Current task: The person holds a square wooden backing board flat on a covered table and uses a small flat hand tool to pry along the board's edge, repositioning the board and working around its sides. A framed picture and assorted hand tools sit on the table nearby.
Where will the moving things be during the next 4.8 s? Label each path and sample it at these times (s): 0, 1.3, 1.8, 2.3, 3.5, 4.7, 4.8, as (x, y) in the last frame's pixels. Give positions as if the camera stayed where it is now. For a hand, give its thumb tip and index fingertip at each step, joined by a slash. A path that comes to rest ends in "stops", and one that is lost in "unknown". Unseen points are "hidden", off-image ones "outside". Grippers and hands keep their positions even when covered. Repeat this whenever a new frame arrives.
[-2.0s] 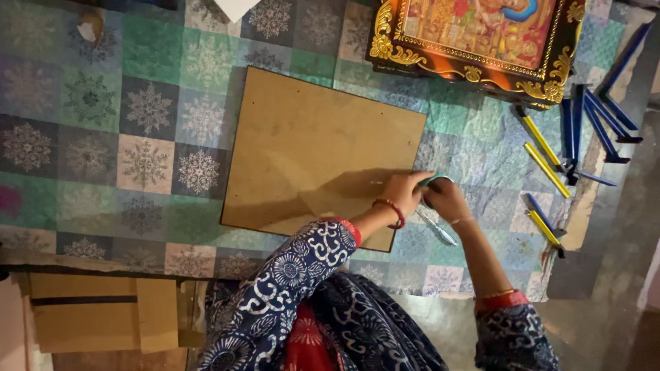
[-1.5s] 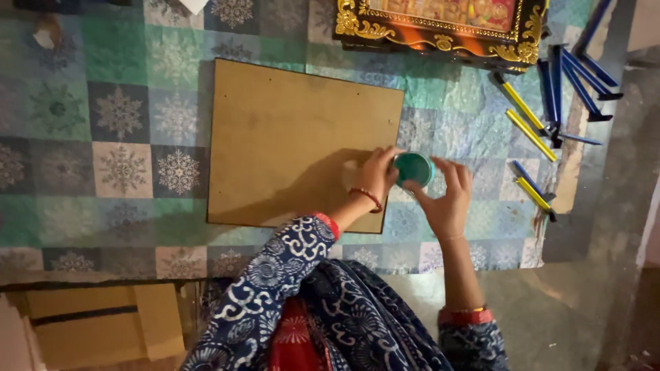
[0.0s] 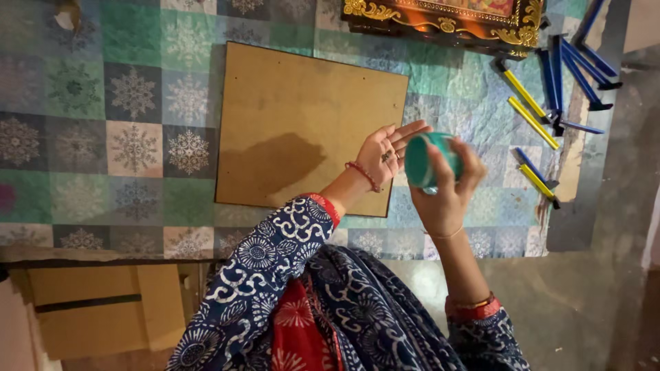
small green plastic cup: (430, 160) (450, 154) stops
handful of small dark screws: (388, 156) (329, 209) hidden hidden hidden hidden hidden
left hand: (393, 126)/(422, 124) (330, 188)/(347, 188) (334, 193)/(346, 197) (338, 196)/(348, 200) (325, 170)/(336, 174) stops
right hand: (413, 167)/(430, 144) (331, 200)/(337, 196) (339, 206)/(341, 202) (346, 206)/(349, 201) (393, 178)/(395, 174) (397, 179)/(397, 181) (398, 180)/(398, 180)

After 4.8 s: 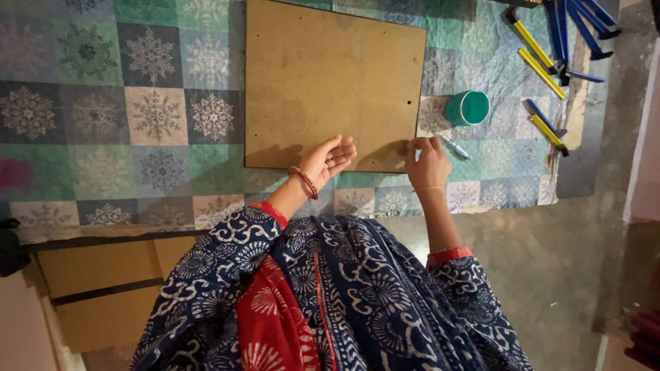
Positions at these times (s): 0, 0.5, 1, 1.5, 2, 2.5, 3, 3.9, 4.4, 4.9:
handful of small dark screws: hidden hidden hidden hidden hidden (339, 158) (349, 163) (316, 166) (309, 165) (309, 161)
left hand: (336, 138)/(348, 141) (339, 139)/(350, 144) (336, 137)/(347, 141) (335, 137)/(347, 141) (334, 135)/(347, 140) (342, 140)/(362, 137) (352, 148)/(370, 145) (321, 146)/(338, 147) (311, 144)/(328, 143) (312, 141)/(329, 139)
right hand: (410, 144)/(411, 144) (408, 142)/(408, 144) (407, 143)/(410, 143) (412, 145)/(410, 144) (412, 147)/(411, 147) (399, 156)/(400, 149) (356, 168)/(361, 164) (373, 163)/(376, 158) (376, 161)/(376, 159) (381, 157)/(380, 157)

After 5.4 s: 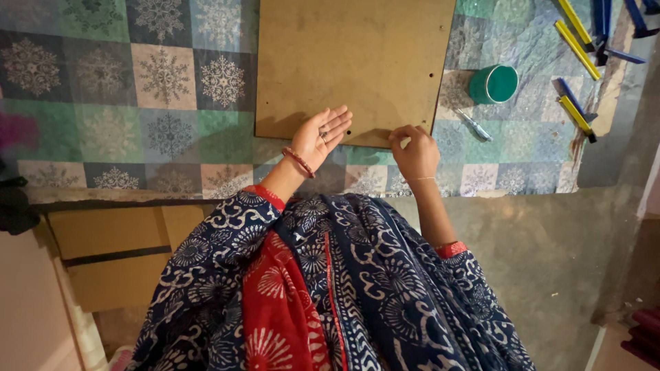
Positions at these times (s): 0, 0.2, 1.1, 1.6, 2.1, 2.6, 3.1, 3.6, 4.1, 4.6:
handful of small dark screws: (323, 133) (324, 132) (328, 128) (275, 136) (268, 130) (275, 122) stops
left hand: (326, 111)/(344, 109) (326, 109)/(345, 108) (320, 95)/(346, 99) (260, 108)/(288, 102) (256, 103)/(283, 97) (264, 92)/(291, 89) stops
right hand: (395, 139)/(395, 137) (392, 138)/(398, 136) (345, 121)/(347, 113) (325, 135)/(330, 129) (329, 130)/(337, 128) (336, 130)/(339, 127) (340, 130)/(343, 127) (339, 131)/(340, 130) (336, 132)/(340, 133) (343, 133)/(344, 128)

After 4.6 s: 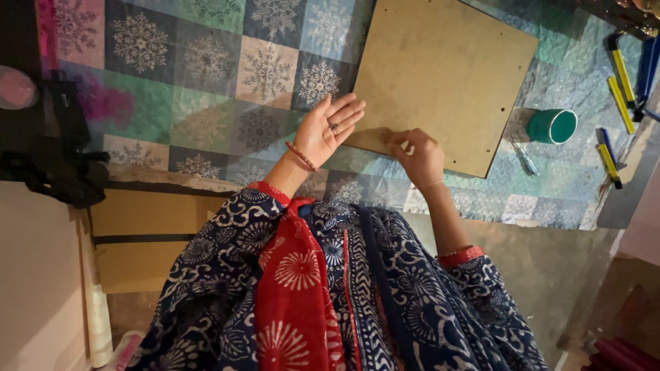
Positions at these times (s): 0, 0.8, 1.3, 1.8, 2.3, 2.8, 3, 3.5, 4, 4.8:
left hand: (327, 96)/(354, 97) (348, 115)/(373, 121) (354, 134)/(363, 133) (356, 133)/(361, 135) (353, 126)/(357, 123) (342, 116)/(344, 114) stops
right hand: (392, 145)/(395, 141) (350, 148)/(350, 140) (362, 135)/(362, 129) (364, 132)/(364, 129) (366, 117)/(365, 110) (362, 113)/(366, 111) (365, 114)/(364, 112) (362, 111)/(367, 107) (369, 116)/(366, 114) (369, 124)/(366, 111)

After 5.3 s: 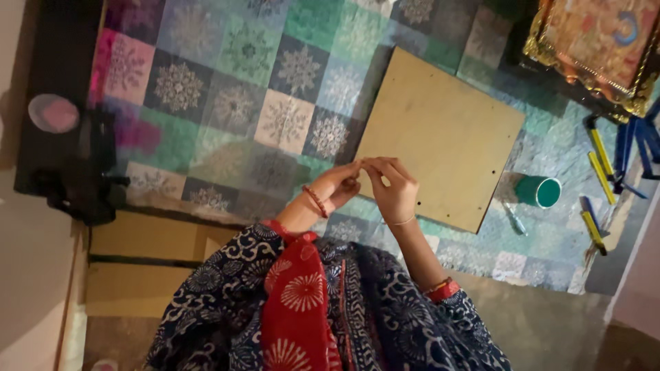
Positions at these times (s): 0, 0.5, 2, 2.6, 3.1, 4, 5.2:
left hand: (356, 161)/(356, 165) (372, 128)/(377, 123) (376, 107)/(375, 92) (380, 96)/(372, 89) (385, 98)/(387, 86) (378, 80)/(380, 70) (382, 94)/(378, 79)
right hand: (368, 165)/(368, 160) (418, 101)/(422, 97) (423, 87)/(423, 87) (425, 87)/(427, 84) (423, 87)/(425, 84) stops

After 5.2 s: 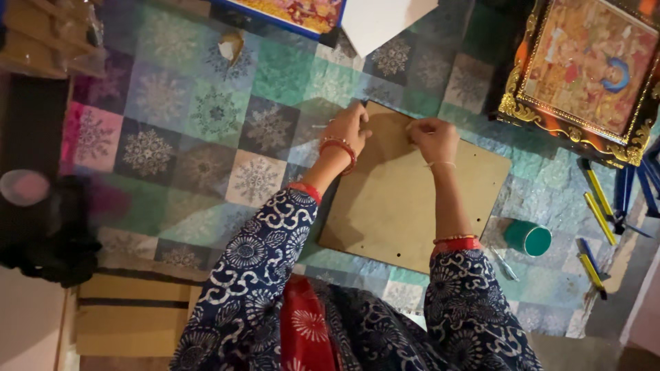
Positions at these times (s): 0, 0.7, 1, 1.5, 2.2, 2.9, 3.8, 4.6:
small clear-handled screwdriver: (505, 266) (505, 266) (505, 266) (505, 266) (505, 266) (505, 266) (505, 266) (462, 283)
left hand: (369, 130)/(363, 116) (271, 147)/(268, 143) (279, 158)/(280, 149) (280, 155)/(277, 146) (302, 170)/(281, 139) (302, 169)/(281, 137) (296, 155)/(274, 123) (389, 258)/(407, 239)
right hand: (411, 123)/(407, 120) (347, 167)/(347, 160) (353, 147)/(356, 141) (374, 143)/(376, 141) (458, 145)/(462, 138) (458, 148)/(456, 144) (490, 255)/(514, 240) (447, 272)/(447, 262)

